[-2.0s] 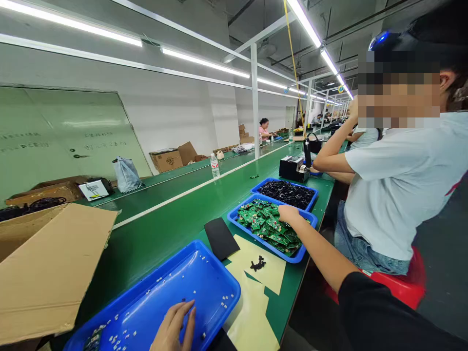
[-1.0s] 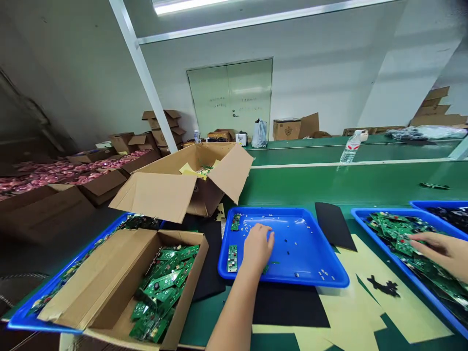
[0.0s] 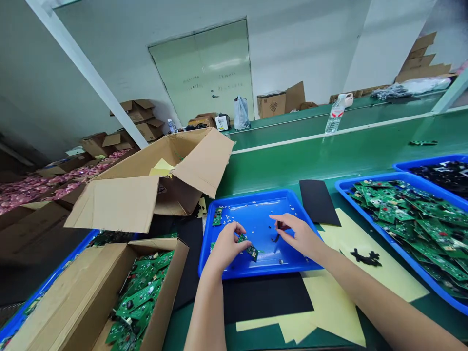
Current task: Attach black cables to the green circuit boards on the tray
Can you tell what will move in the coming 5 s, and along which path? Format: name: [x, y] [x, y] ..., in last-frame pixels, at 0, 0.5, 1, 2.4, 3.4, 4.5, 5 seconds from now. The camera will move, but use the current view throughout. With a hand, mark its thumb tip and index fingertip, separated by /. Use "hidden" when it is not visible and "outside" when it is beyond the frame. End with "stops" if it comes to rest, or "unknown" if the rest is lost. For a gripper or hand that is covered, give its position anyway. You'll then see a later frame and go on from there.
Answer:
green circuit board: [248, 248] [265, 239] [265, 231] [266, 233] [266, 233] [275, 239] [276, 241]
left hand: [249, 243]/[244, 236] [264, 230]/[256, 223] [260, 221]/[257, 213] [278, 232]/[269, 241] [273, 226]/[275, 231] [279, 232]/[283, 235] [279, 233]/[283, 241]
right hand: [280, 229]/[268, 219] [273, 240]/[262, 230] [268, 239]/[266, 237] [288, 227]/[274, 216] [277, 233]/[281, 242] [285, 236]/[289, 246] [285, 236]/[290, 247]

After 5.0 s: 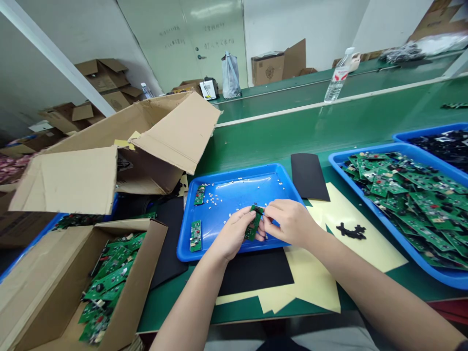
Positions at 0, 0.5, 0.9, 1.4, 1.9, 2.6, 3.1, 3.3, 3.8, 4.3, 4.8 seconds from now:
green circuit board: [254, 222] [253, 222] [253, 223] [255, 222] [259, 220] [253, 212] [258, 210] [257, 212] [258, 212] [250, 207] [250, 208]
short black ribbon cable: [260, 212] [260, 211] [260, 211] [261, 211] [264, 212] [259, 198] [260, 196] [263, 197] [265, 202] [258, 213] [263, 217]
left hand: [260, 212]/[264, 220] [260, 211]/[263, 221] [260, 211]/[261, 223] [261, 210]/[262, 224] [262, 215]/[263, 230] [254, 205]/[259, 221] [263, 216]/[265, 203] [266, 220]/[264, 205] [266, 221]/[263, 209] [253, 212]/[252, 197] [256, 213]/[255, 198]
right hand: [266, 215]/[272, 225] [267, 215]/[272, 226] [266, 216]/[272, 226] [270, 208]/[274, 218] [265, 207]/[266, 211] [264, 211]/[261, 209] [266, 208]/[262, 205] [266, 208]/[266, 210] [269, 211]/[265, 218] [264, 211]/[255, 207] [262, 216]/[257, 208]

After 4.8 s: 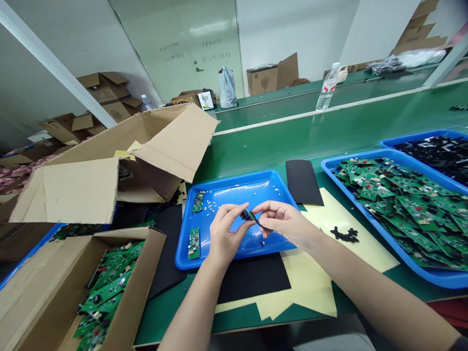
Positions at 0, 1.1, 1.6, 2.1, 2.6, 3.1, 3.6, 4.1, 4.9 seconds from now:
green circuit board: [246, 214] [255, 227] [258, 230] [259, 236] [254, 217] stops
short black ribbon cable: [259, 223] [256, 213] [261, 212] [262, 216] [258, 208] [257, 211] [258, 212] [260, 209] [259, 213]
left hand: [253, 219]/[251, 205] [253, 224]/[256, 207] [258, 228]/[259, 208] [262, 232]/[269, 225] [260, 227]/[256, 212] [258, 224]/[257, 211] [257, 224]/[256, 211] [260, 225]/[259, 210] [258, 224]/[254, 210]
right hand: [258, 222]/[253, 214] [267, 214]/[264, 197] [267, 214]/[265, 218] [271, 212]/[261, 215] [267, 214]/[262, 191] [264, 218]/[257, 212] stops

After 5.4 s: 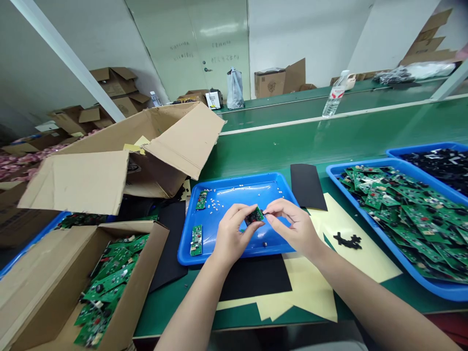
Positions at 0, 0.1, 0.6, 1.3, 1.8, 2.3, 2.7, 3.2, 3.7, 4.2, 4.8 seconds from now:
green circuit board: [255, 216] [255, 217] [258, 217] [258, 218] [256, 216] [257, 217] [257, 217] [258, 217] [262, 221] [261, 232] [262, 234]
left hand: [262, 223]/[258, 208] [262, 223]/[258, 209] [265, 226]/[263, 211] [266, 227]/[265, 211] [264, 224]/[262, 209] [263, 225]/[261, 209] [264, 225]/[262, 210] [268, 227]/[264, 212] [267, 225]/[268, 216] [263, 220]/[270, 222] [265, 222]/[270, 227]
right hand: [269, 216]/[267, 217] [269, 217]/[266, 218] [272, 215]/[269, 217] [271, 219]/[269, 220] [270, 221]/[265, 216] [267, 219]/[262, 204] [269, 220]/[263, 205] [268, 219]/[262, 208] [269, 218]/[258, 216] stops

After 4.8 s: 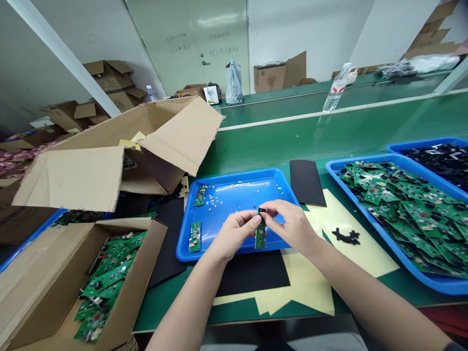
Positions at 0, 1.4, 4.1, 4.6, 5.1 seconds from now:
green circuit board: [260, 230] [254, 216] hidden hidden hidden
short black ribbon cable: [261, 211] [268, 202] hidden hidden hidden
small cardboard box of circuit boards: [97, 283] [97, 283] [110, 299] [117, 315] [119, 324]
left hand: [263, 218]/[268, 223] [256, 202]/[265, 218] outside outside outside
right hand: [265, 214]/[259, 212] [263, 199]/[266, 210] unknown

